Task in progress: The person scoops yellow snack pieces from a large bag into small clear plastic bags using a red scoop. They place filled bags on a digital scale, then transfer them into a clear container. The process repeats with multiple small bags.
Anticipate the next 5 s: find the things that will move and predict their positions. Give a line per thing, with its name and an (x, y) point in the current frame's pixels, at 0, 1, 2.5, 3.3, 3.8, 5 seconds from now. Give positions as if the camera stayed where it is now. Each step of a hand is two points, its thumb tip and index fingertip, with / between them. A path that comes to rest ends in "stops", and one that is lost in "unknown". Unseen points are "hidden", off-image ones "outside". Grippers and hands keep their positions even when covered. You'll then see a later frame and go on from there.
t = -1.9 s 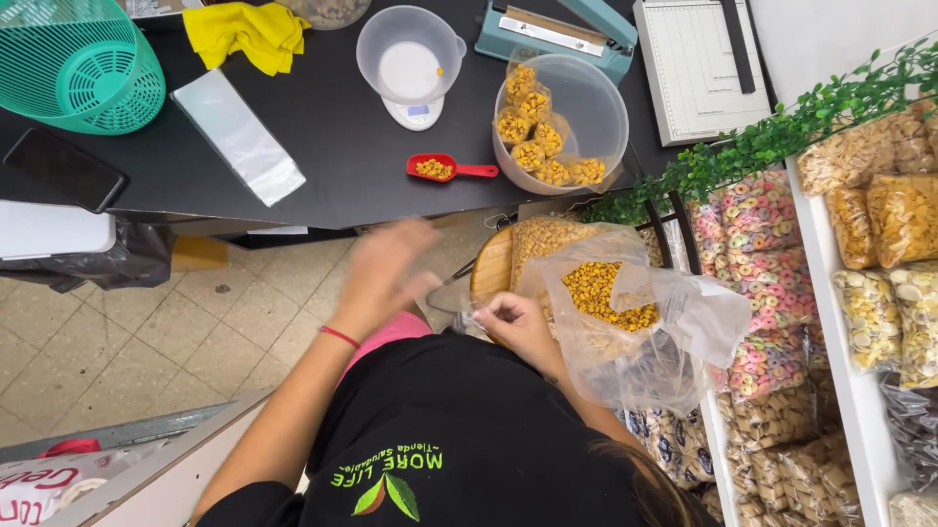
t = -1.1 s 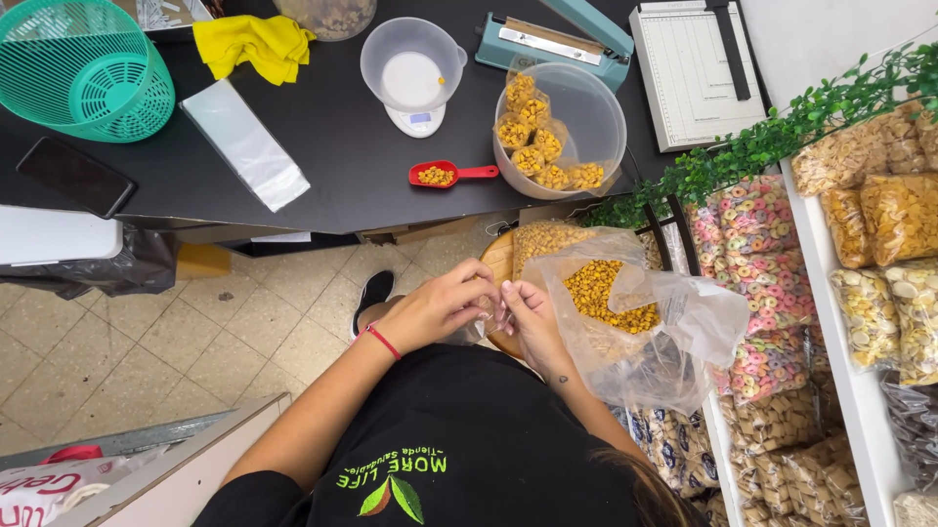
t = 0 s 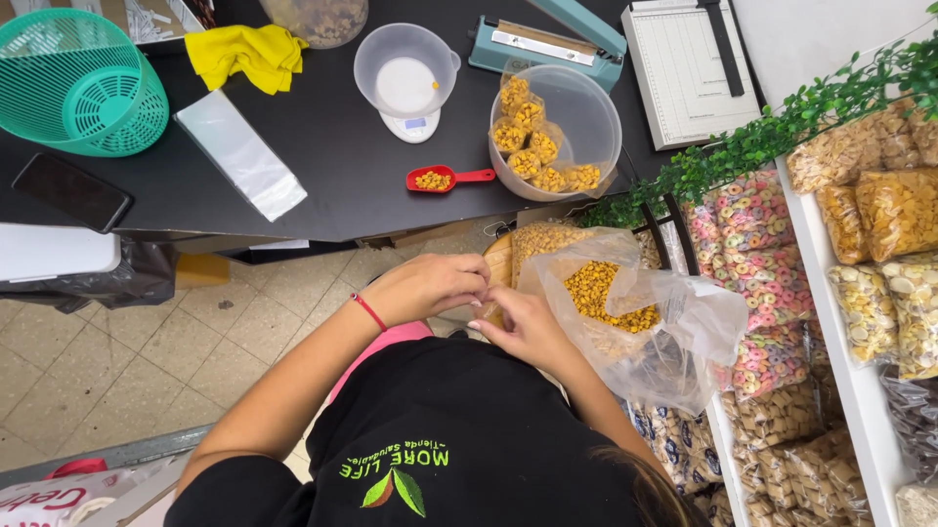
red plastic scoop: (441, 179) (441, 179) (362, 142) (598, 277) (617, 336) hidden
small clear plastic bag: (481, 307) (438, 255) (371, 169) (353, 147) (363, 155) (418, 149)
left hand: (481, 304)/(474, 301) (420, 257)/(421, 255) (377, 191)/(388, 162) (346, 139)/(364, 132) (351, 134)/(365, 121) (403, 132)/(415, 151)
right hand: (472, 326)/(478, 302) (463, 261)/(470, 257) (385, 145)/(388, 147) (590, 307)/(613, 293) (621, 360)/(614, 373) (619, 325)/(624, 322)

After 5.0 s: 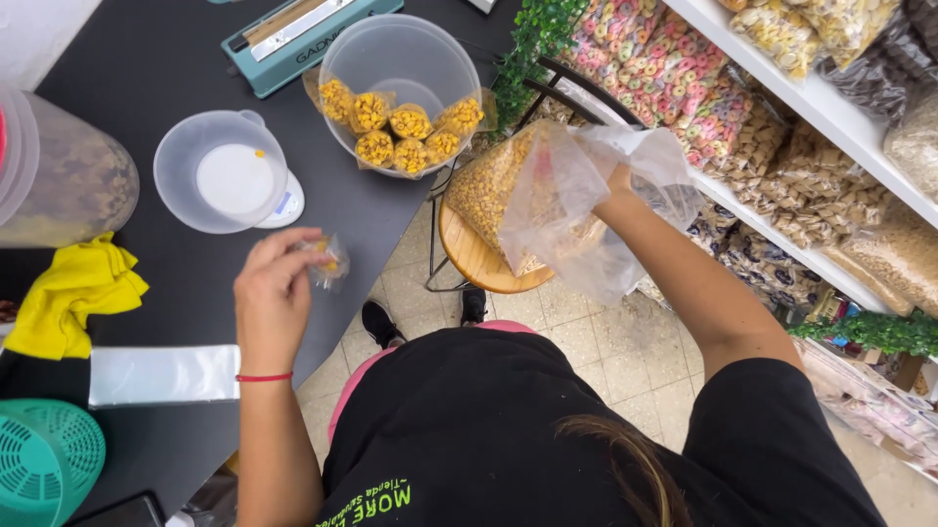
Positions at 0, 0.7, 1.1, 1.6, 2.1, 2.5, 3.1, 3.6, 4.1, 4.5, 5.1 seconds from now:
red plastic scoop: hidden (518, 196) (545, 217) (596, 231) (647, 240) (674, 215) (586, 185) (553, 186) (595, 179) (659, 244) (531, 185)
small clear plastic bag: (327, 261) (382, 256) (420, 267) (458, 236) (517, 224) (534, 229) (512, 208) (505, 197) (481, 210) (461, 221) (471, 237)
left hand: (299, 259)/(329, 267) (374, 260)/(395, 236) (392, 251)/(411, 250) (440, 227)/(438, 212) (493, 221)/(526, 216) (517, 235)/(548, 205) (499, 224)/(509, 184) (504, 213)/(505, 172) (492, 212)/(494, 176) (437, 231)/(459, 193) (449, 242)/(461, 210)
right hand: (584, 190)/(584, 182) (558, 203)/(553, 183) (574, 222)/(567, 198) (611, 242)/(602, 228) (677, 252)/(665, 233) (717, 225)/(698, 201) (634, 185)/(617, 168) (593, 182)/(601, 174) (661, 185)/(659, 183) (705, 251)/(703, 255) (568, 215)/(568, 201)

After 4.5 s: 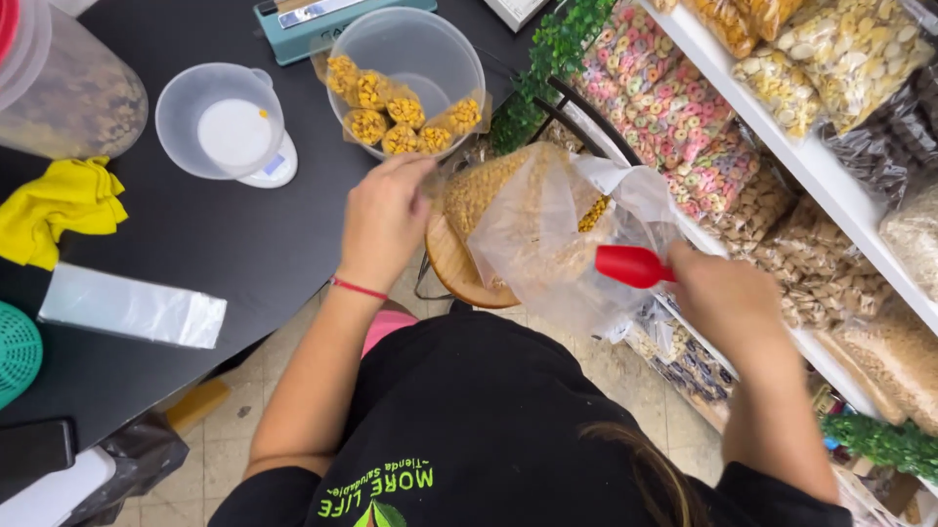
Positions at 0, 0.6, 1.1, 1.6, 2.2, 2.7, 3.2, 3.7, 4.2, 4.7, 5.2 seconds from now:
red plastic scoop: (636, 266) (531, 196) (566, 229) (598, 254) (585, 207) (521, 188) (567, 172) (548, 214) (540, 233) (564, 242) (618, 263)
small clear plastic bag: (432, 193) (440, 213) (448, 211) (468, 207) (479, 201) (470, 201) (461, 200) (452, 200) (436, 226) (448, 215) (460, 211)
left hand: (406, 197)/(436, 165) (416, 212)/(435, 183) (430, 211)/(447, 181) (453, 208)/(469, 178) (469, 204)/(485, 171) (473, 203)/(487, 172) (440, 182)/(466, 162) (441, 200)/(472, 171) (417, 228)/(435, 208) (430, 219)/(447, 198) (449, 216)/(460, 192)
right hand: (681, 282)/(678, 286) (562, 234)/(566, 220) (556, 233)/(554, 214) (621, 269)/(620, 254) (623, 224)/(619, 203) (562, 194)/(565, 186) (637, 153)/(631, 186) (598, 231)/(594, 225) (550, 248)/(545, 245) (577, 252)/(569, 240) (646, 282)/(638, 263)

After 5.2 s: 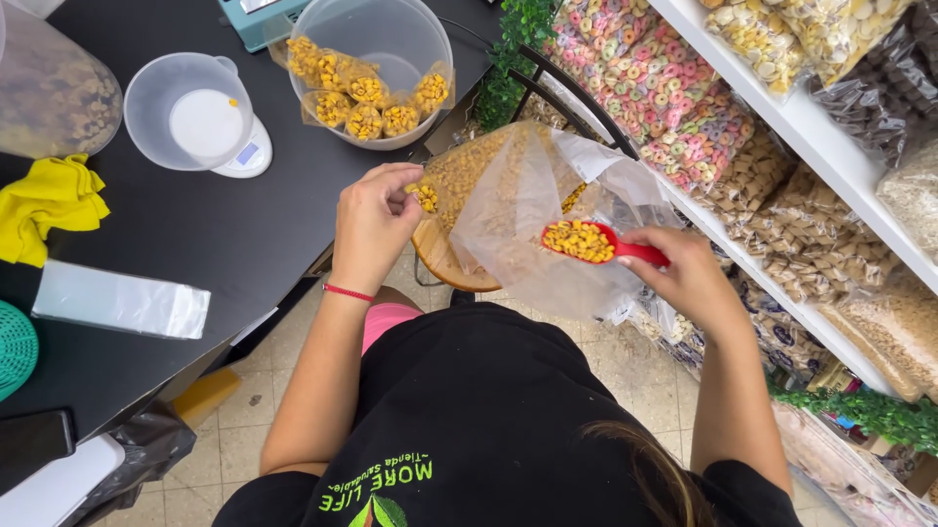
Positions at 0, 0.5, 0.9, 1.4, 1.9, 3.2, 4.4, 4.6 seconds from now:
red plastic scoop: (594, 243) (540, 197) (470, 182) (470, 177) (642, 226) (518, 212) (481, 200) (454, 206)
small clear plastic bag: (422, 195) (421, 192) (435, 188) (446, 182) (409, 190) (415, 197) (422, 203) (426, 209)
left hand: (411, 199)/(421, 175) (417, 196)/(428, 172) (428, 198)/(436, 175) (437, 195)/(442, 171) (395, 199)/(417, 173) (404, 203)/(415, 180) (418, 210)/(429, 185) (418, 214)/(426, 191)
right hand: (622, 262)/(615, 242) (578, 209)/(571, 193) (512, 185)/(501, 172) (503, 171)/(504, 172) (695, 221)/(684, 236) (517, 215)/(525, 183) (525, 209)/(515, 191) (498, 198)/(501, 199)

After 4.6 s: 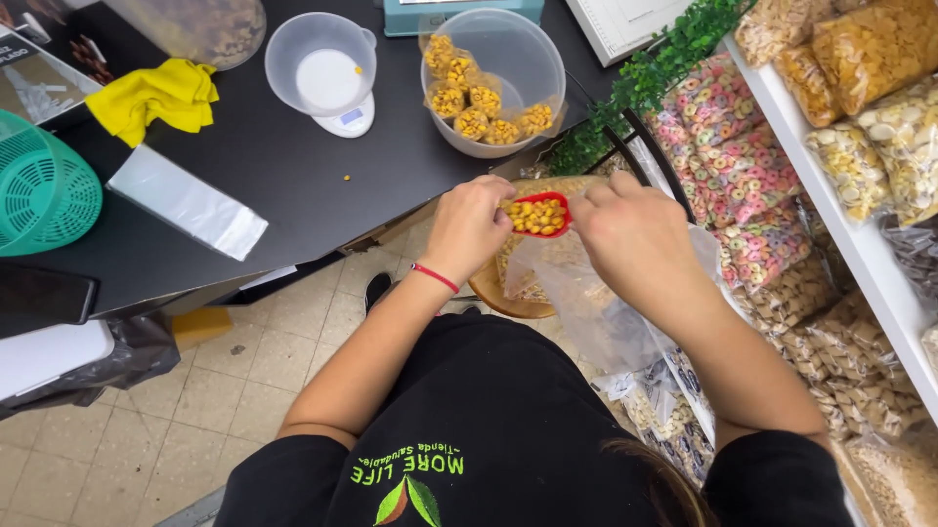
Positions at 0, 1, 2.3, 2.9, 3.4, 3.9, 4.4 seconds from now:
red plastic scoop: (544, 215) (523, 232) (413, 184) (441, 207) (414, 194) (425, 200) (704, 307)
small clear plastic bag: (507, 214) (492, 243) (299, 45) (316, 44) (329, 53) (320, 60) (318, 60)
left hand: (499, 215)/(513, 198) (487, 243)/(510, 224) (328, 70)/(309, 44) (341, 59)/(316, 40) (322, 29)/(312, 10) (279, 11)/outside (421, 175)/(430, 161)
right hand: (587, 222)/(588, 223) (491, 268)/(509, 233) (411, 196)/(410, 176) (428, 222)/(433, 216) (405, 207)/(410, 202) (420, 222)/(423, 204) (700, 339)/(715, 326)

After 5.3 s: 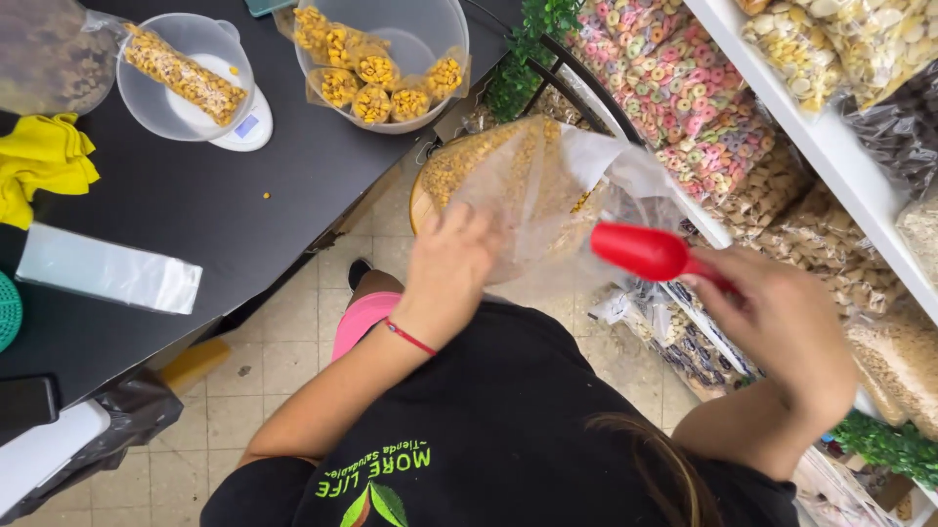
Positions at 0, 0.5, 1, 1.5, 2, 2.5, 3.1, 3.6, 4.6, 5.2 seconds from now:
red plastic scoop: (657, 256) (530, 181) (518, 218) (571, 245) (596, 239) (447, 238) (278, 236) (249, 202) (225, 106) (218, 100)
small clear plastic bag: (177, 72) (177, 72) (177, 72) (177, 72) (177, 72) (177, 72) (182, 73) (180, 92) (196, 109) (211, 114)
left hand: (488, 246)/(504, 220) (500, 255)/(522, 185) (511, 254)/(536, 189) (511, 248)/(534, 181) (520, 248)/(527, 182) (196, 103)/(185, 86) (109, 25)/(108, 29) (149, 69)/(149, 69) (167, 109)/(173, 98) (179, 107)/(186, 109)
right hand: (698, 278)/(679, 256) (551, 162)/(551, 168) (544, 225)/(537, 210) (591, 264)/(581, 246) (611, 262)/(617, 233) (469, 262)/(463, 228) (302, 259)/(302, 228) (272, 228)/(271, 196) (253, 130)/(256, 107) (246, 120)/(249, 101)

